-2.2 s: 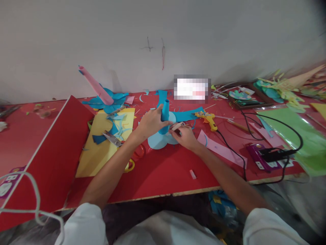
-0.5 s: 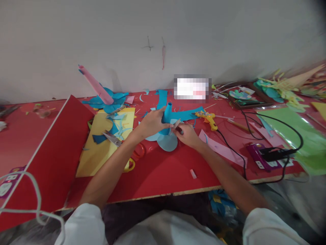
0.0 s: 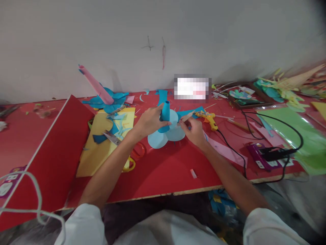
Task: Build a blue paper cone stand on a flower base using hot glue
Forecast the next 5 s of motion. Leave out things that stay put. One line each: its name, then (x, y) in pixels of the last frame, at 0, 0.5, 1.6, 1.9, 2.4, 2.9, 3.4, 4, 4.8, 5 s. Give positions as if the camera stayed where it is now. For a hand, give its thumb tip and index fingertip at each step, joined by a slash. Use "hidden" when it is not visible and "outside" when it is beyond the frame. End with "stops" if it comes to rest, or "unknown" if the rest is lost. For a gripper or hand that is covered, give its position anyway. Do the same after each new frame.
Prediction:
white craft knife: (186, 118) (177, 123) (173, 128) (173, 128) (193, 116) (180, 120) (179, 120) (180, 120) (182, 119) (179, 121)
left hand: (170, 122)/(166, 116) (169, 123)/(166, 118) (171, 124)/(168, 119) (171, 125)/(168, 118) (170, 122)/(167, 111) (170, 125)/(168, 118) (171, 125)/(169, 117) (172, 126)/(174, 117) (175, 119)/(173, 114) (175, 119)/(172, 114)
right hand: (179, 122)/(180, 124) (172, 127)/(174, 130) (168, 132)/(168, 134) (168, 132)/(168, 133) (184, 119)/(184, 122) (175, 124)/(176, 126) (175, 123)/(175, 125) (175, 123)/(175, 125) (175, 122)/(179, 126) (172, 125)/(177, 128)

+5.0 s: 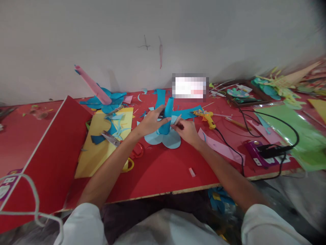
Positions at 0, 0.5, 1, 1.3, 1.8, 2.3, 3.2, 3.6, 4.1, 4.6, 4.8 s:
white craft knife: (177, 120) (179, 119) (189, 114) (191, 112) (178, 121) (177, 121) (177, 120) (177, 120) (189, 113) (179, 119) (176, 121)
right hand: (170, 124)/(175, 128) (172, 122)/(175, 125) (181, 116)/(183, 121) (183, 115)/(185, 120) (170, 124)/(174, 128) (169, 124)/(173, 127) (171, 123)/(172, 125) (171, 123)/(171, 125) (182, 115)/(182, 118) (171, 123)/(174, 126) (170, 124)/(174, 127)

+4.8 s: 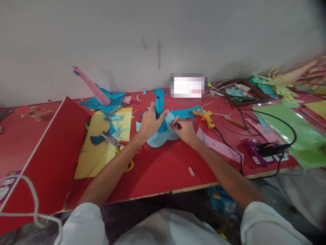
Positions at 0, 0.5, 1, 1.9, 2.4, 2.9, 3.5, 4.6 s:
left hand: (168, 111)/(161, 109) (167, 117)/(166, 112) stops
right hand: (169, 123)/(173, 127) (172, 121)/(174, 124) (175, 118)/(174, 121) (168, 122)/(171, 126) (167, 125)/(171, 128) (166, 127)/(170, 130) (164, 128)/(169, 130) (170, 123)/(174, 127)

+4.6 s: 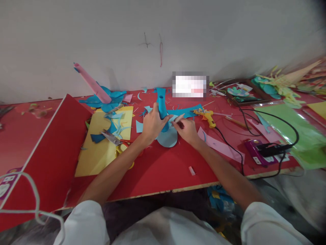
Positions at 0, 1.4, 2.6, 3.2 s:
blue paper cone with flower base: (164, 123) (166, 124) (175, 121) (181, 115)
white craft knife: (179, 118) (183, 117) (187, 118) (199, 113)
light blue paper offcut: (140, 127) (140, 127) (149, 127) (147, 124)
left hand: (170, 115)/(161, 109) (172, 120)/(167, 114) (160, 120)/(166, 109) (154, 122)/(154, 111)
right hand: (171, 122)/(175, 126) (176, 120)/(176, 121) (177, 117)/(182, 113) (192, 109)/(191, 107)

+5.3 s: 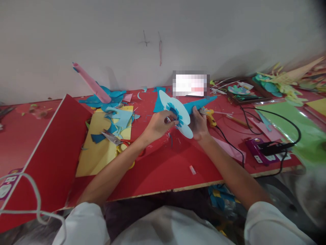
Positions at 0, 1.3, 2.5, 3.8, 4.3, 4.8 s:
left hand: (177, 122)/(177, 120) (151, 102)/(153, 103) (144, 103)/(146, 105) (161, 108)/(162, 109) (161, 108)/(162, 106) (160, 108)/(162, 109)

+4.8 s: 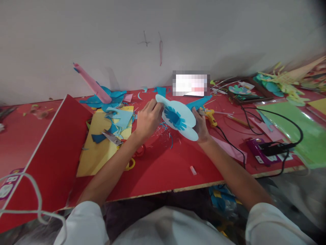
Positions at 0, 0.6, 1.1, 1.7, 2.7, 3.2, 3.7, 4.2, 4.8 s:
left hand: (161, 108)/(162, 109) (163, 110)/(164, 109) (159, 111)/(161, 111) (164, 113)/(163, 113) (163, 114)/(163, 116) (165, 113)/(165, 110) (162, 114)/(163, 113) (154, 110)/(156, 109) (176, 127)/(173, 125)

